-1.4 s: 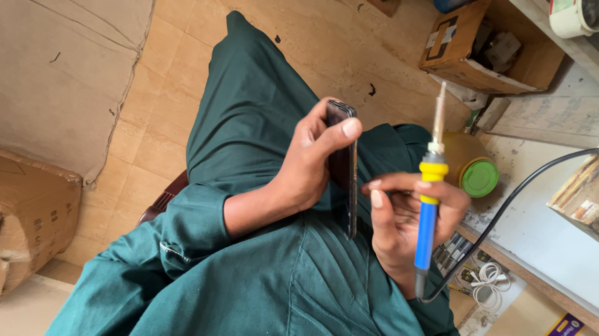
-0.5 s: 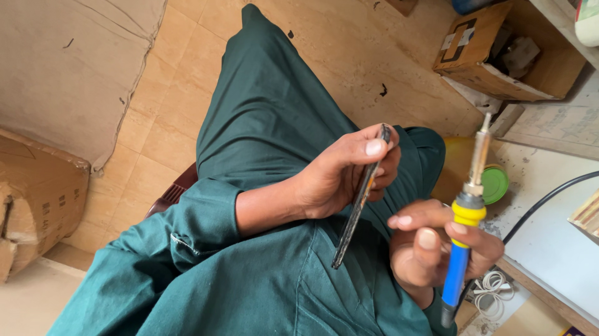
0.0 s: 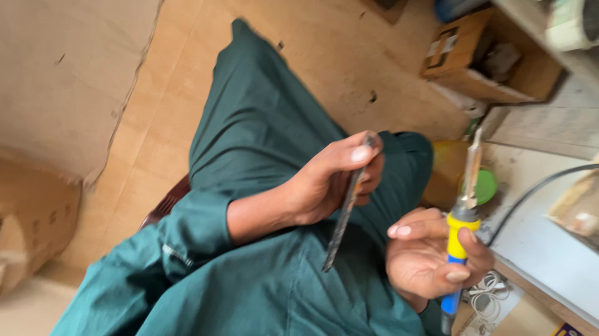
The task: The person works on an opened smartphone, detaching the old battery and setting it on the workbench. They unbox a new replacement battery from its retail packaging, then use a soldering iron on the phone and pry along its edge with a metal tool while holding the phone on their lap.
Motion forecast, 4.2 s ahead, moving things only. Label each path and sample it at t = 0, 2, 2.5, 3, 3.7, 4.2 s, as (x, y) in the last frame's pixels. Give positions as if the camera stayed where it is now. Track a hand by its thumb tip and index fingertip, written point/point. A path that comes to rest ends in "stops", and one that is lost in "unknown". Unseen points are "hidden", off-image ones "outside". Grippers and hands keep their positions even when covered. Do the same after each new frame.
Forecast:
opened smartphone: (348, 203) (351, 220) (395, 215) (575, 238) (561, 282) (576, 259)
left hand: (367, 150)/(375, 157) (343, 255)/(392, 184) (379, 244)/(435, 190) (581, 289)/(586, 222) (570, 329)/(593, 250) outside

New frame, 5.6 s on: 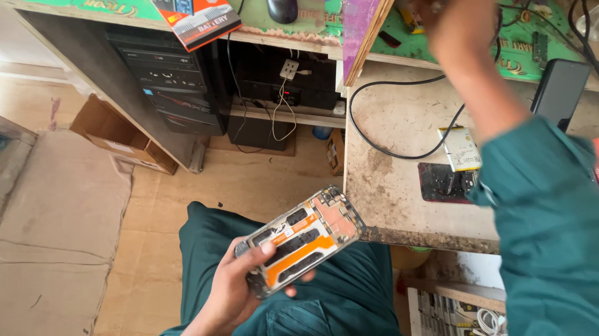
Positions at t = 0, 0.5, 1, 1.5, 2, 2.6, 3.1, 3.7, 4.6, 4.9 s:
opened smartphone: (299, 242) (332, 199) (337, 167) (347, 188) (332, 182) (342, 193) (338, 192) (335, 192) (322, 172) (339, 175)
metal tweezers: hidden (432, 295) (437, 280) (441, 268) (400, 280) (376, 294) (372, 289) (372, 288) (395, 255) (384, 249)
small round jar of brown flux: hidden (383, 225) (338, 227) hidden hidden hidden hidden hidden (331, 230) (346, 229)
left hand: (269, 246)/(298, 236) (293, 213)/(316, 200) (295, 194)/(331, 178) (287, 220)/(321, 200) (274, 213)/(305, 199) (276, 219)/(308, 215) (277, 216)/(311, 208) (277, 216)/(308, 206) (291, 198)/(326, 185) (306, 197)/(334, 185)

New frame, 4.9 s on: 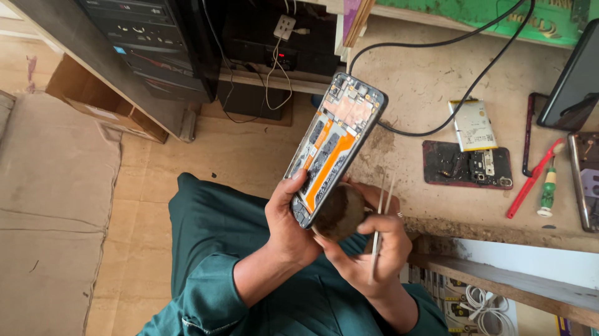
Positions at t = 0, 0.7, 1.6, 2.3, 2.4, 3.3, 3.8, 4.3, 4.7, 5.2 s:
opened smartphone: (335, 149) (340, 185) (387, 205) (377, 209) (376, 210) (378, 212) stops
metal tweezers: (379, 231) (457, 103) (474, 256) (448, 258) (446, 257) (439, 254) (433, 258) (431, 260) (434, 262) (438, 265)
small round jar of brown flux: (339, 211) (423, 98) (423, 108) stops
left hand: (297, 173)/(329, 161) (317, 204)/(322, 197) (358, 215)/(376, 195) (359, 218)/(374, 196) (358, 219)/(374, 199) (370, 226)/(372, 206) (369, 227)/(371, 207) (366, 227)/(369, 207) stops
right hand: (322, 238)/(362, 222) (410, 119)/(446, 100) (482, 265)/(480, 241) (430, 245)/(437, 244) (429, 244)/(436, 243) (419, 243)/(426, 242) (408, 245)/(419, 242) (410, 251)/(415, 245) (412, 244)/(417, 241) (418, 245)/(422, 242)

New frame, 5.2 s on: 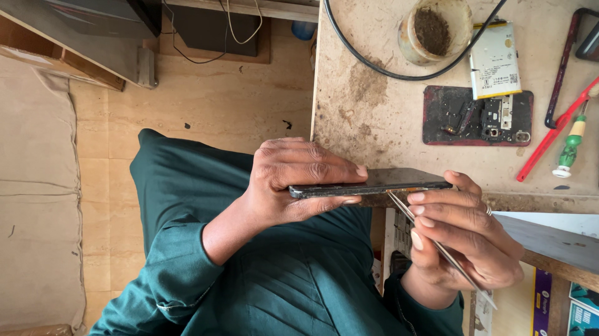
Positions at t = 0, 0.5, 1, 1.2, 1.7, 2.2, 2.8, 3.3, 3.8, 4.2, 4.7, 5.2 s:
right hand: (418, 227)/(422, 220) (427, 226)/(430, 218) (429, 232)/(431, 219) (426, 225)/(430, 217) (426, 232)/(427, 220) (424, 225)/(427, 219) (425, 226)/(430, 217) (420, 219)/(428, 216) (411, 220)/(419, 220) (407, 232)/(415, 223) (407, 238)/(414, 228) (407, 233)/(415, 228)

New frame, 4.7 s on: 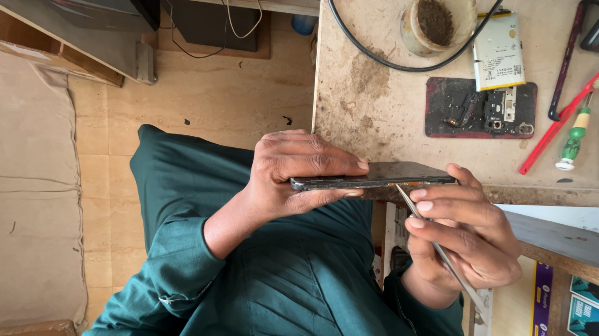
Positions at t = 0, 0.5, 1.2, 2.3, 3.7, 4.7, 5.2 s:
metal tweezers: (442, 252) (442, 248) (469, 254) (464, 245) (451, 250) (504, 235) (519, 236)
left hand: (353, 198)/(358, 171) (351, 197)/(356, 172) (352, 193)/(352, 169) (356, 191)/(355, 166) (355, 189)/(357, 165) stops
right hand: (410, 231)/(416, 221) (409, 226)/(417, 221) (441, 232)/(450, 234) (437, 210)/(451, 207) (423, 213)/(443, 213) (541, 233)/(518, 227) (509, 230)/(512, 210)

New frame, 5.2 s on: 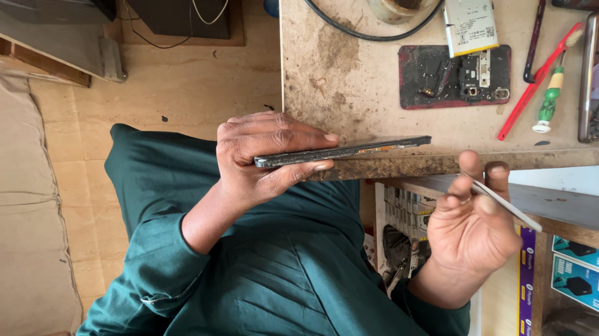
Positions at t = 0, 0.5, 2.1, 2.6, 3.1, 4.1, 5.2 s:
opened smartphone: (343, 151) (343, 150) (235, 181) (241, 176) (223, 188) (252, 186) hidden
metal tweezers: (504, 203) (590, 144) hidden hidden hidden hidden hidden
left hand: (329, 165)/(328, 140) (329, 162)/(328, 141) (223, 193)/(212, 169) (225, 188)/(215, 166) (210, 203)/(199, 174) (240, 201)/(231, 171) unknown
right hand: (494, 199)/(496, 179) (540, 120)/(562, 109) unknown

